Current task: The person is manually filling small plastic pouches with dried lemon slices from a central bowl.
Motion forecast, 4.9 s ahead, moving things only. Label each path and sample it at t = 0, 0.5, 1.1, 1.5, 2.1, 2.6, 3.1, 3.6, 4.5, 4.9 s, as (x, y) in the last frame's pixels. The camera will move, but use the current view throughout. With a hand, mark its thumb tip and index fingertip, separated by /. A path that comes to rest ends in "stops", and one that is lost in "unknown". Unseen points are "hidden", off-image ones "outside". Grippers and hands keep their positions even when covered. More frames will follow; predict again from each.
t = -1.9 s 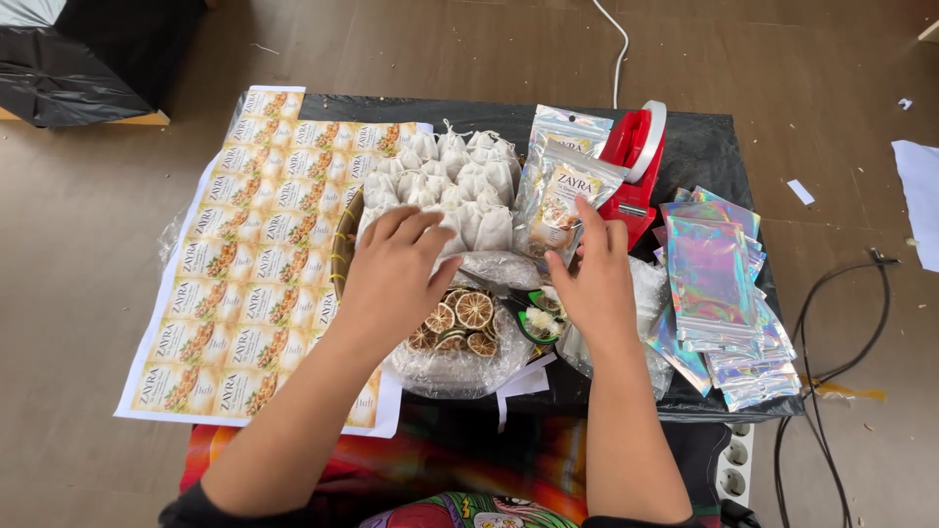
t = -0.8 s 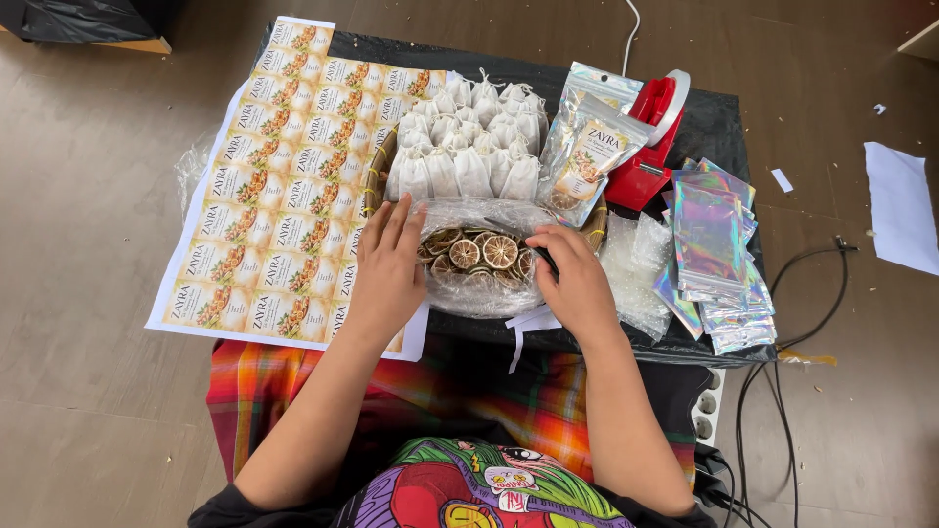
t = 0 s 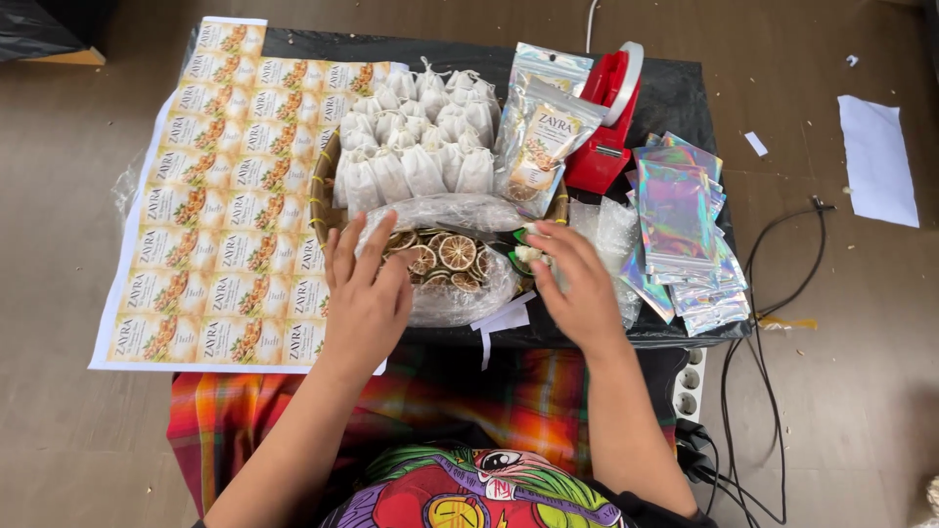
small clear polka-dot pouch: hidden (601, 245) (609, 252) (569, 287) (460, 277) (442, 248) stops
left hand: (402, 271)/(416, 256) (577, 286)/(588, 274) (572, 281)/(589, 254) (577, 327)/(569, 222) (441, 284)/(434, 247) (420, 285)/(392, 226) (414, 287)/(403, 251) (406, 286)/(406, 251) (414, 268)/(407, 265) (407, 262)/(406, 265)
right hand: (534, 261)/(527, 239) (596, 275)/(608, 246) (656, 255)/(644, 249) (620, 265)/(606, 264) (483, 283)/(503, 240) (467, 247)/(489, 211) (476, 248)/(498, 213) stops

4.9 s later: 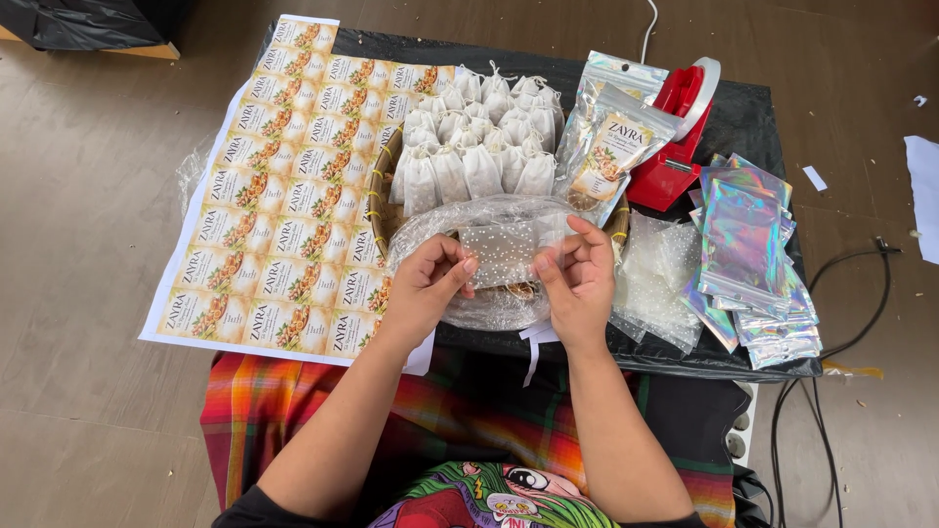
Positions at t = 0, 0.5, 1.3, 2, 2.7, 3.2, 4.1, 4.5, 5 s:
small clear polka-dot pouch: (508, 251) (509, 250) (506, 237) (508, 226) (512, 218) (508, 221) (510, 225) stops
left hand: (470, 261)/(468, 264) (468, 260)/(468, 254) (479, 262)/(460, 217) (486, 227)/(485, 209) (496, 237)/(497, 216) (495, 240)/(496, 214) (503, 256)/(501, 203) (503, 258)/(499, 203) (515, 270)/(503, 200)
right hand: (540, 256)/(573, 220) (542, 255)/(575, 219) (543, 245)/(568, 205) (528, 234)/(539, 188) (528, 234)/(541, 190) (525, 240)/(537, 208) (528, 239)/(539, 212) (535, 238)/(544, 210) (537, 234)/(547, 205)

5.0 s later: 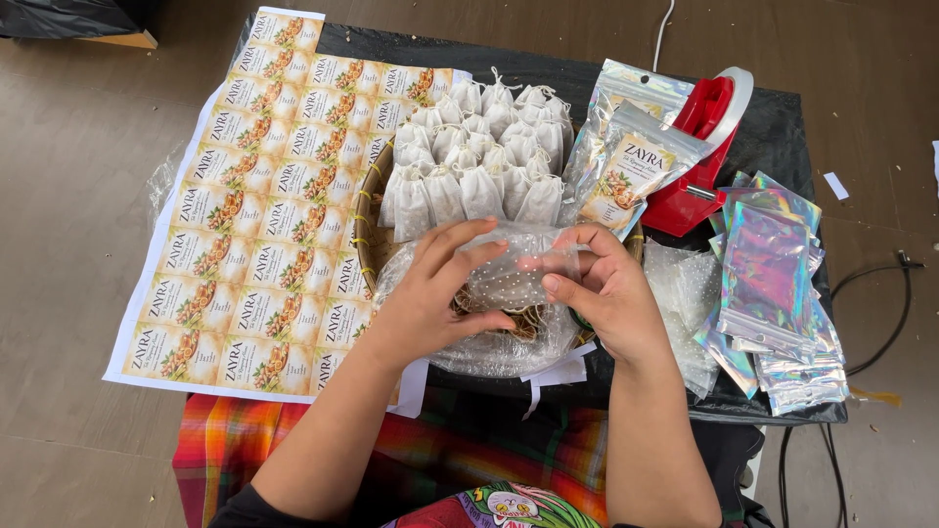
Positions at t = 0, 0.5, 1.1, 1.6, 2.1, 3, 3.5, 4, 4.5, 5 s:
small clear polka-dot pouch: (514, 274) (512, 283) (511, 285) (511, 284) (511, 279) (488, 258) (487, 259) (486, 257) (493, 257) (497, 265)
white drawstring tea bag: (541, 201) (541, 201) (541, 201) (541, 201) (541, 201) (541, 206) (572, 217) (554, 245) (538, 255) (497, 271)
left hand: (515, 324)/(504, 247) (526, 314)/(522, 253) (525, 314)/(518, 252) (520, 311)/(519, 254) (513, 305)/(517, 253) (501, 290)/(474, 222) (503, 287)/(475, 218) (506, 284)/(478, 221) (509, 286)/(484, 222) (509, 287)/(491, 224)
right hand: (541, 281)/(554, 246) (529, 289)/(539, 249) (524, 290)/(532, 250) (521, 291)/(530, 250) (525, 291)/(531, 249) (555, 209)/(542, 160) (591, 217)/(599, 193) (571, 242)/(576, 222) (556, 254)/(559, 238) (510, 318)/(519, 258)

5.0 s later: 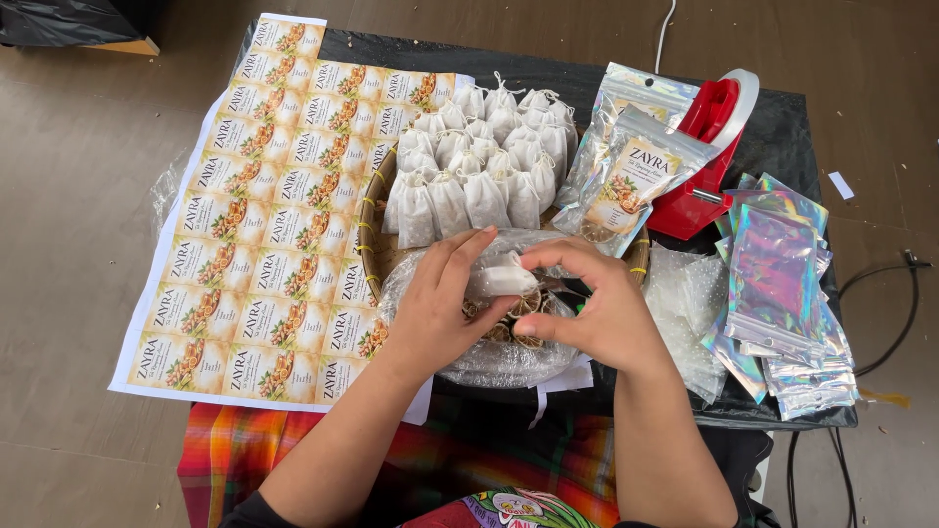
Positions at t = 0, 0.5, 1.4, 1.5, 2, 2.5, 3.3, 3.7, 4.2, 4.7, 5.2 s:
small clear polka-dot pouch: (502, 273) (510, 270) (505, 278) (506, 277) (507, 287) (504, 271) (454, 234) (456, 235) (455, 234) (461, 239) (468, 240)
white drawstring tea bag: (502, 279) (510, 272) (494, 286) (496, 285) (498, 294) (498, 277) (447, 248) (449, 250) (448, 249) (455, 253) (462, 253)
dried lemon slice: hidden hidden hidden hidden hidden hidden hidden (511, 318) (518, 282) (516, 297) (509, 298)
left hand: (514, 294)/(496, 232) (513, 307)/(488, 240) (496, 302)/(493, 263) (496, 302)/(491, 266) (505, 317)/(504, 264) (488, 298)/(494, 270) (448, 258)/(439, 232) (449, 258)/(442, 235) (448, 259)/(441, 236) (459, 258)/(458, 233) (464, 258)/(465, 236)
right hand: (516, 326)/(525, 265) (531, 277)/(543, 260) (521, 292)/(523, 285) (524, 299)/(526, 282) (527, 296)/(525, 282) (534, 286)/(540, 229) (508, 323)/(502, 313) (507, 327)/(505, 321) (536, 283)/(536, 240) (536, 295)/(514, 278) (532, 296)/(523, 286)

